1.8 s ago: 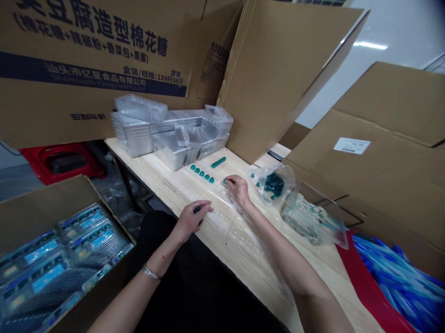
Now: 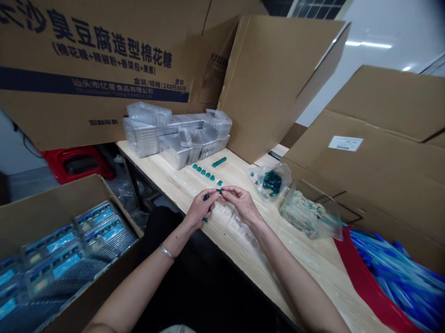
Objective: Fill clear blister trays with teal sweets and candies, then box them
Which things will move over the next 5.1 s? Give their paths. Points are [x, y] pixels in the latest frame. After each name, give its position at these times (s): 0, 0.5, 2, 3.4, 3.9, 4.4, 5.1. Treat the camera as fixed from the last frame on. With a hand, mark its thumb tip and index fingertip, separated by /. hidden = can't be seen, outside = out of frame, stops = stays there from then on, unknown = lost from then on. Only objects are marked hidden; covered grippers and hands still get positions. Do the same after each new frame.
teal candy: [219, 191] [223, 194] [226, 188] stops
teal candy: hidden hidden hidden [216, 197] [223, 194] [224, 195] [226, 200]
handful of teal candies: [207, 199] [209, 199] [207, 202] [211, 204] [210, 199] [212, 201] [210, 215]
left hand: [219, 192]/[218, 192] [222, 195]/[221, 192] [220, 198]/[220, 199] [213, 187]/[219, 193] [223, 195]/[222, 193] [224, 197]/[221, 200] [223, 203]/[222, 206]
right hand: [224, 192]/[222, 188] [225, 196]/[220, 192] [227, 187]/[224, 190] [219, 198]/[219, 197] [225, 195]/[225, 193] [227, 195]/[229, 195] [231, 199]/[234, 195]

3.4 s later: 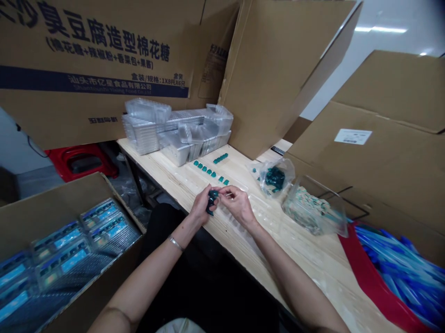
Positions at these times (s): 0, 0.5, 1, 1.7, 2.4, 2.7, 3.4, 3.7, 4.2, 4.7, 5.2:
teal candy: [216, 194] [224, 191] [225, 192] [226, 197] [224, 202] [223, 200] [234, 185] stops
handful of teal candies: [211, 201] [211, 196] [213, 198] [210, 212] [209, 220] [209, 217] [212, 215] [211, 213] [211, 208] [215, 210] [214, 214]
left hand: [213, 184]/[219, 190] [223, 192]/[222, 190] [225, 194]/[222, 197] [223, 200]/[223, 203] [221, 205]/[221, 208] [222, 202]/[222, 204] [224, 201]/[225, 201] [223, 201]/[224, 201] [218, 191]/[222, 194] [216, 188]/[226, 202] [228, 198]/[225, 198]
right hand: [220, 195]/[219, 194] [226, 192]/[225, 190] [227, 192]/[230, 192] [231, 196]/[235, 192] [228, 198]/[235, 195] [228, 200]/[225, 192] [234, 185]/[232, 183] [231, 186]/[228, 185] [231, 189]/[231, 182] [220, 204]/[214, 200] [230, 198]/[228, 194]

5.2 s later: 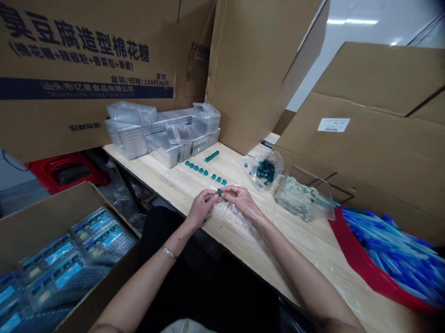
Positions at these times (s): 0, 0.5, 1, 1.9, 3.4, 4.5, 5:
teal candy: [219, 191] [222, 196] [222, 199] [227, 189] [229, 185] stops
teal candy: hidden hidden hidden hidden [211, 212] [242, 204] [243, 213]
handful of teal candies: [207, 212] [204, 217] [205, 217] [212, 209] [210, 205] [224, 224] [224, 232]
left hand: [220, 194]/[217, 195] [220, 199]/[219, 200] [220, 201]/[218, 201] [225, 192]/[225, 191] [211, 188]/[214, 192] [240, 203]/[233, 203] [240, 210]/[234, 214]
right hand: [222, 195]/[220, 191] [225, 198]/[225, 194] [226, 201]/[228, 195] [230, 189]/[227, 187] [213, 218]/[212, 216] [243, 209]/[242, 202] [245, 214]/[244, 208]

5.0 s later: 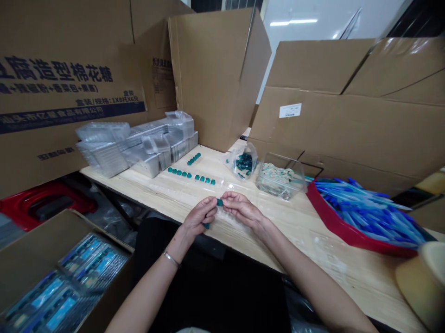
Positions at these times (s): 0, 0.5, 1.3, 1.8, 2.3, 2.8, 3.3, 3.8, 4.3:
teal candy: [220, 202] [218, 196] [221, 181] [218, 184] stops
teal candy: hidden hidden hidden hidden hidden [190, 197] [187, 195] [183, 197] [178, 197]
handful of teal candies: [207, 223] [207, 217] [200, 211] [196, 211] [196, 200] [185, 196] hidden hidden hidden
left hand: [218, 199]/[215, 205] [217, 193]/[217, 196] [209, 191]/[212, 189] [205, 192]/[206, 190] [198, 186]/[199, 186] [182, 183]/[185, 184] [183, 194]/[187, 195] [179, 195]/[181, 199] [174, 195]/[176, 199]
right hand: [223, 203]/[223, 198] [219, 199]/[216, 195] [219, 181]/[220, 179] [219, 183]/[217, 183] [216, 185]/[216, 185] [192, 197]/[194, 196] [190, 193]/[191, 194] [187, 194]/[189, 195] [183, 195]/[180, 194]

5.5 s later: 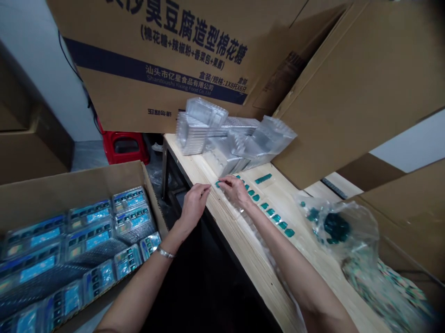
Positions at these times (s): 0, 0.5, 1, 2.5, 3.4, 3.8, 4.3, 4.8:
teal candy: hidden hidden hidden [231, 219] [224, 189] [220, 192] stops
handful of teal candies: [199, 196] [204, 200] [210, 205] [217, 219] [209, 211] [206, 209] [199, 210] [200, 206]
left hand: [213, 192]/[214, 188] [215, 189]/[216, 189] [206, 187]/[216, 188] [231, 218]/[227, 216] [217, 200]/[216, 197] [217, 199]/[217, 196] [207, 198]/[208, 196] [199, 191]/[207, 192]
right hand: [219, 183]/[218, 182] [216, 187]/[216, 192] [218, 211]/[213, 205] [235, 220]/[239, 213] [224, 189]/[226, 189] [222, 190]/[222, 194] [220, 190]/[221, 189] [221, 198]/[218, 194]

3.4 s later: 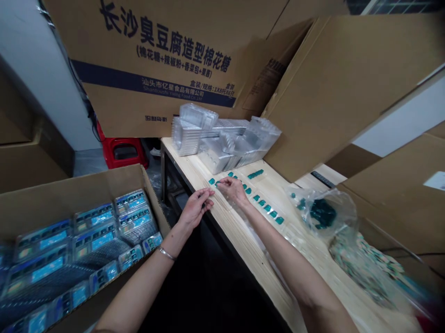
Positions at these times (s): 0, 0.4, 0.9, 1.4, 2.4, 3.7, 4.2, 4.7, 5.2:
teal candy: hidden hidden hidden hidden [231, 200] [222, 190] stops
teal candy: hidden hidden hidden hidden hidden hidden hidden [214, 202] [229, 203]
handful of teal candies: [204, 202] [202, 201] [195, 203] [196, 199] [221, 215] hidden [201, 204] hidden hidden
left hand: [211, 192]/[210, 190] [211, 192]/[211, 189] [202, 191]/[203, 189] [194, 186]/[201, 186] [229, 200]/[228, 199] [216, 195]/[214, 193] [204, 188]/[208, 190] [210, 190]/[217, 191] [230, 210]/[230, 200]
right hand: [217, 184]/[220, 184] [216, 185]/[217, 188] [214, 185]/[215, 184] [215, 190]/[212, 187] [233, 204]/[233, 199] [223, 190]/[219, 188] [220, 193]/[218, 189] [217, 205]/[213, 201] [233, 209]/[232, 201]

